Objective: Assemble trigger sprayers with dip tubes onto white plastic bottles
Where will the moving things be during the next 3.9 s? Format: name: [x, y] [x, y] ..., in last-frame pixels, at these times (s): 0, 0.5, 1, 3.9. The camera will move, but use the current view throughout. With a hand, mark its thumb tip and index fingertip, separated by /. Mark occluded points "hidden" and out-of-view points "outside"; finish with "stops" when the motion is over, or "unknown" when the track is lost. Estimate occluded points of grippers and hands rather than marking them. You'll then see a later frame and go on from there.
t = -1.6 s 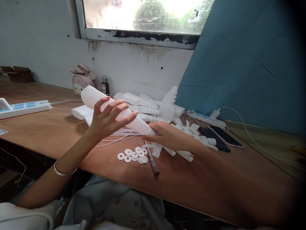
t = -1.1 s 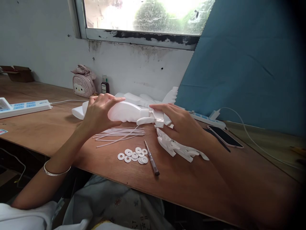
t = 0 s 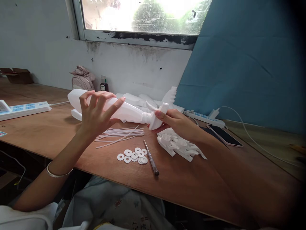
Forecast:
white spray bottle with trigger head: [117, 110] [119, 111] [116, 111] [112, 129]
left hand: [123, 116]/[125, 100] [121, 116]/[125, 98] [122, 113]/[124, 91] [112, 112]/[118, 104]
right hand: [154, 110]/[152, 127] [153, 112]/[153, 126] [147, 119]/[145, 132] [119, 177]/[120, 146]

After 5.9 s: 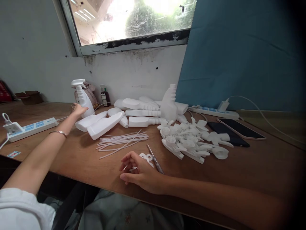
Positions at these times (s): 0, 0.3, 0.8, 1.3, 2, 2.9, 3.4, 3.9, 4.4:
white trigger sprayer head: hidden hidden [169, 136] [164, 138] [147, 142] [135, 151] [135, 150] [135, 152] [134, 153]
white ring gasket: hidden [124, 166] [124, 166] [123, 165] [127, 154] [128, 151] [130, 150] hidden hidden
left hand: [93, 105]/[88, 111] [114, 121]/[111, 118] [126, 168]/[126, 163] [125, 165]/[122, 164] [129, 153]/[127, 153] [131, 152]/[128, 154] [129, 155]/[128, 153] stops
right hand: [120, 177]/[124, 164] [145, 157]/[141, 152] [179, 149]/[182, 146] [169, 145]/[170, 144] [151, 147]/[151, 142] [131, 157]/[133, 150] [132, 156]/[133, 148] [134, 157]/[132, 155] [133, 157]/[132, 156]

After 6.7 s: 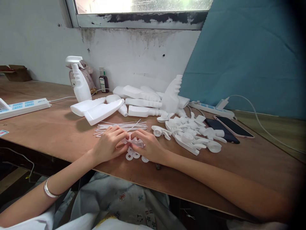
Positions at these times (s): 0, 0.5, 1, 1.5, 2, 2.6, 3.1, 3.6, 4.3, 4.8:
right hand: [133, 144]/[131, 142] [132, 143]/[132, 141] [132, 142]/[134, 132] [132, 143]/[132, 135] [132, 143]/[131, 135] [131, 144]/[130, 138] [131, 143]/[130, 136] [131, 142]/[131, 135] [133, 143]/[131, 141] [131, 144]/[131, 143]

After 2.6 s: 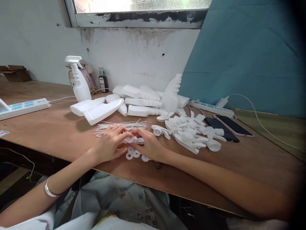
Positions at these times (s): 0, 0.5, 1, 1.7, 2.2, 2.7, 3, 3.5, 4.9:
thin white dip tube: hidden hidden hidden hidden hidden hidden hidden [118, 135] [103, 90]
left hand: [127, 144]/[130, 139] [127, 141]/[130, 140] [127, 140]/[130, 139] [126, 142]/[128, 140] [127, 142]/[127, 141] [127, 144]/[129, 139] [124, 138]/[126, 134] [115, 137]/[111, 140] [127, 123]/[125, 122]
right hand: [131, 143]/[130, 137] [131, 143]/[130, 136] [131, 142]/[130, 135] [132, 143]/[131, 141] [131, 144]/[131, 143] [131, 145]/[132, 134] [131, 143]/[134, 132] [131, 143]/[133, 133] [131, 142]/[129, 132]

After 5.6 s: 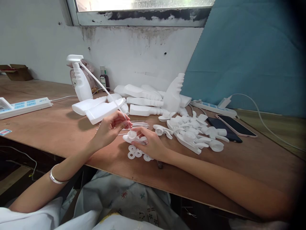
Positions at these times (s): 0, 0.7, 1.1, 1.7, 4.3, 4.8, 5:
white plastic bottle: [88, 105] [88, 105] [88, 105] [88, 105] hidden [89, 80] [93, 88]
white trigger sprayer head: [134, 137] [134, 137] [134, 137] [134, 137] [140, 124] [172, 101] [173, 103]
thin white dip tube: [106, 91] [109, 91] [109, 91] [111, 90] [125, 76] [145, 83] [147, 87]
left hand: [130, 123]/[128, 122] [131, 125]/[130, 124] [135, 128]/[130, 126] [134, 127]/[131, 125] unknown
right hand: [133, 142]/[132, 131] [133, 142]/[132, 131] [133, 142]/[132, 131] [133, 142]/[132, 131] [141, 127]/[142, 117] [174, 103]/[174, 96] [176, 103]/[175, 97]

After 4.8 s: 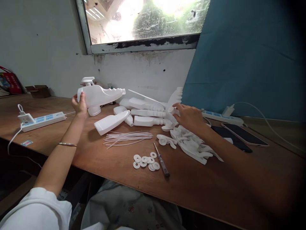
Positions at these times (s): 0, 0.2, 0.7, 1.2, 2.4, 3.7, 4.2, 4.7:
white plastic bottle: [99, 96] [102, 102] [107, 104] [129, 107] [133, 114] [134, 112] [136, 114] [137, 116]
white trigger sprayer head: [173, 112] [174, 114] [170, 117] [166, 116] [164, 120] [174, 106] stops
thin white dip tube: [147, 98] [149, 100] [148, 108] hidden hidden hidden hidden hidden
left hand: [82, 94]/[80, 94] [87, 100]/[87, 100] [94, 101]/[92, 102] [110, 97]/[109, 98] [115, 105]/[119, 106] [113, 105]/[119, 107] [124, 122]/[122, 109] [120, 111]/[125, 108]
right hand: [175, 114]/[174, 108] [176, 114]/[175, 109] [173, 117]/[170, 112] [164, 117]/[160, 105] [160, 122]/[157, 118] [164, 110]/[170, 103] stops

